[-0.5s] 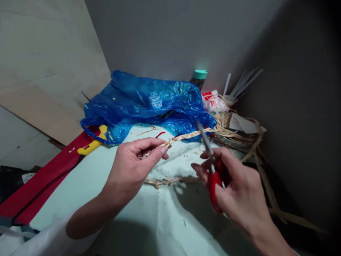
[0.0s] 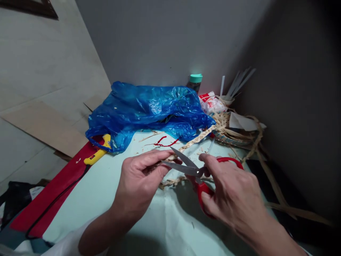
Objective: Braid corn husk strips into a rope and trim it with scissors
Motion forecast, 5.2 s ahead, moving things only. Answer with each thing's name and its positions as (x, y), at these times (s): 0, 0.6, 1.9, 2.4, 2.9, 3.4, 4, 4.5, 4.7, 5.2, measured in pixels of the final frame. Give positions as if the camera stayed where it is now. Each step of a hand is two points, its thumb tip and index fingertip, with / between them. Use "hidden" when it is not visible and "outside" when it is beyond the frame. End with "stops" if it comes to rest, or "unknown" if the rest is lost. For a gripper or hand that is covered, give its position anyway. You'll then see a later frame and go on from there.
red-handled scissors: (199, 173) (200, 170) (231, 155) (273, 156) (227, 153) (221, 158) (241, 156) (231, 156) (232, 153) (226, 157)
braided corn husk rope: (182, 149) (180, 155) (192, 166) (194, 160) (183, 154) (183, 155) (194, 166) (193, 165) (193, 165) (189, 159)
left hand: (171, 162)/(179, 155) (177, 164)/(183, 159) (189, 171)/(199, 167) (181, 162)/(183, 161) (170, 152)/(171, 156) (179, 158)/(181, 151) (187, 171)/(191, 168) (188, 168)/(189, 173) (186, 167)/(186, 179) (182, 161)/(187, 161)
right hand: (205, 178)/(200, 163) (205, 174)/(203, 156) (202, 159)/(208, 156) (227, 149)/(242, 146) (206, 156)/(215, 156) (196, 168)/(203, 168) (205, 164)/(213, 154) (201, 162)/(206, 151) (204, 160)/(205, 154) (202, 159)/(203, 157)

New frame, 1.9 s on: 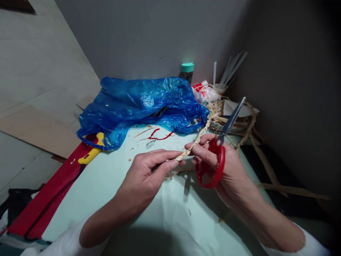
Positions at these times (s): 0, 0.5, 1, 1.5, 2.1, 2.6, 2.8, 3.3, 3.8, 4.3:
red-handled scissors: (221, 139) (261, 135) (218, 138) (212, 144) (230, 139) (221, 141) (221, 138) (216, 142) (207, 146) (201, 153)
braided corn husk rope: (184, 154) (184, 148) (173, 143) (172, 144) (185, 154) (185, 154) (184, 153) (180, 148) (170, 146) (173, 152)
left hand: (180, 159)/(190, 155) (171, 152)/(175, 151) (159, 142)/(161, 146) (169, 147)/(170, 140) (178, 160)/(183, 156) (179, 157)/(181, 161) (177, 156)/(178, 168) (173, 150)/(179, 150) (167, 146)/(179, 139) (168, 155)/(180, 145)
right hand: (192, 146)/(200, 144) (216, 134)/(232, 130) (197, 143)/(208, 144) (188, 156)/(196, 156) (195, 151)/(203, 141) (192, 150)/(197, 139) (194, 147)/(196, 142) (192, 147)/(195, 145) (196, 158)/(203, 150) (191, 162)/(200, 157)

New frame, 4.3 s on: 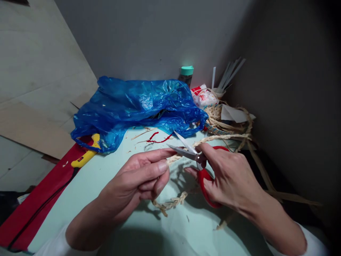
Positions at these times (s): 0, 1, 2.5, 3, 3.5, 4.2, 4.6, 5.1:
red-handled scissors: (200, 159) (220, 151) (210, 159) (199, 167) (198, 167) (207, 162) (215, 150) (226, 148)
braided corn husk rope: (174, 159) (175, 151) (171, 150) (169, 154) (182, 153) (175, 153) (186, 158) (183, 161)
left hand: (169, 162)/(181, 152) (167, 156)/(177, 149) (165, 151)/(168, 153) (164, 154)/(171, 154) (168, 157)/(174, 160) (167, 154)/(172, 155) (175, 165)/(187, 158) (176, 166)/(181, 179)
right hand: (191, 168)/(200, 162) (201, 153)/(207, 159) (201, 167)/(210, 164) (206, 174)/(205, 169) (205, 173)/(204, 171) (192, 163)/(197, 168) (192, 155)/(194, 155) (194, 156)/(197, 155)

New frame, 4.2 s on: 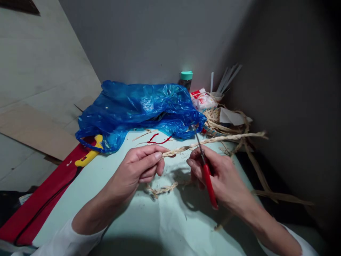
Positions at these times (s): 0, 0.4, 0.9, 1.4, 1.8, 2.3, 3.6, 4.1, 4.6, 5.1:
red-handled scissors: (204, 161) (211, 150) (220, 148) (227, 149) (222, 155) (195, 166) (191, 169) (203, 157) (221, 146) (209, 148)
braided corn husk rope: (174, 152) (183, 158) (181, 160) (182, 160) (173, 152) (172, 151) (179, 150) (174, 151) (182, 157) (177, 154)
left hand: (166, 153)/(171, 155) (173, 164)/(184, 158) (174, 165)/(179, 177) (172, 164)/(173, 181) (165, 153)/(172, 156) (165, 158)/(171, 157) (162, 155)/(168, 153) (168, 154)/(168, 150) (174, 162)/(176, 161) (169, 155)/(172, 152)
right hand: (190, 163)/(195, 167) (190, 155)/(192, 155) (191, 155)/(195, 155) (195, 154)/(204, 150) (197, 156)/(203, 155) (200, 172)/(196, 164) (202, 176)/(196, 174) (182, 161)/(186, 164) (199, 150)/(201, 151) (192, 153)/(194, 162)

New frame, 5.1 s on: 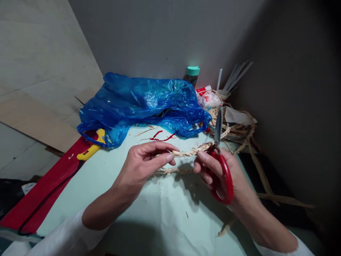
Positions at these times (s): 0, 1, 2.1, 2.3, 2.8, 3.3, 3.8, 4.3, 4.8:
red-handled scissors: (216, 149) (203, 167) (199, 170) (199, 170) (197, 169) (195, 168) (197, 169) (200, 167) (211, 171)
braided corn husk rope: (182, 154) (166, 149) (168, 156) (167, 156) (165, 155) (162, 153) (165, 157) (167, 153) (169, 143)
left hand: (175, 155)/(178, 151) (165, 145)/(169, 146) (168, 149)/(169, 144) (168, 148)/(170, 145) (165, 145)/(170, 144) (161, 143)/(168, 140) (167, 149)/(169, 144) (164, 149)/(166, 158) (164, 143)/(166, 150)
right hand: (198, 153)/(198, 162) (204, 179)/(209, 176) (207, 179)/(200, 174) (208, 178)/(203, 175) (210, 173)/(205, 171) (205, 175)/(197, 171) (205, 171)/(201, 171) (205, 173)/(194, 161) (202, 179)/(192, 197)

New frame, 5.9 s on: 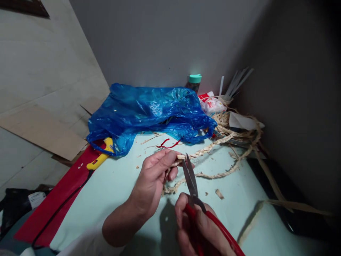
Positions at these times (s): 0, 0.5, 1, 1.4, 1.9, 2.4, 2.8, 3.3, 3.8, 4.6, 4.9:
red-handled scissors: (194, 200) (190, 200) (189, 197) (192, 188) (232, 151) (248, 135) (318, 52) hidden (286, 53) (230, 131) (224, 134)
braided corn husk rope: (181, 156) (181, 160) (185, 167) (193, 166) (194, 168) (192, 153) (188, 102) (196, 112) (190, 107) hidden hidden
left hand: (177, 152)/(184, 159) (178, 154)/(177, 159) (181, 165)/(181, 170) (186, 166)/(184, 172) (194, 175)/(189, 177) (183, 158)/(186, 157) (176, 108)/(177, 112) (170, 103)/(168, 117) (188, 105)/(189, 108) unknown
right hand: (196, 205)/(182, 227) (182, 203)/(171, 217) (184, 197)/(169, 216) (179, 193)/(176, 213) (203, 158)/(207, 155) (210, 140)/(214, 137) (232, 71)/(232, 70) (266, 89)/(279, 70) (203, 101)/(224, 84) (209, 168)/(234, 150) (207, 165)/(235, 153)

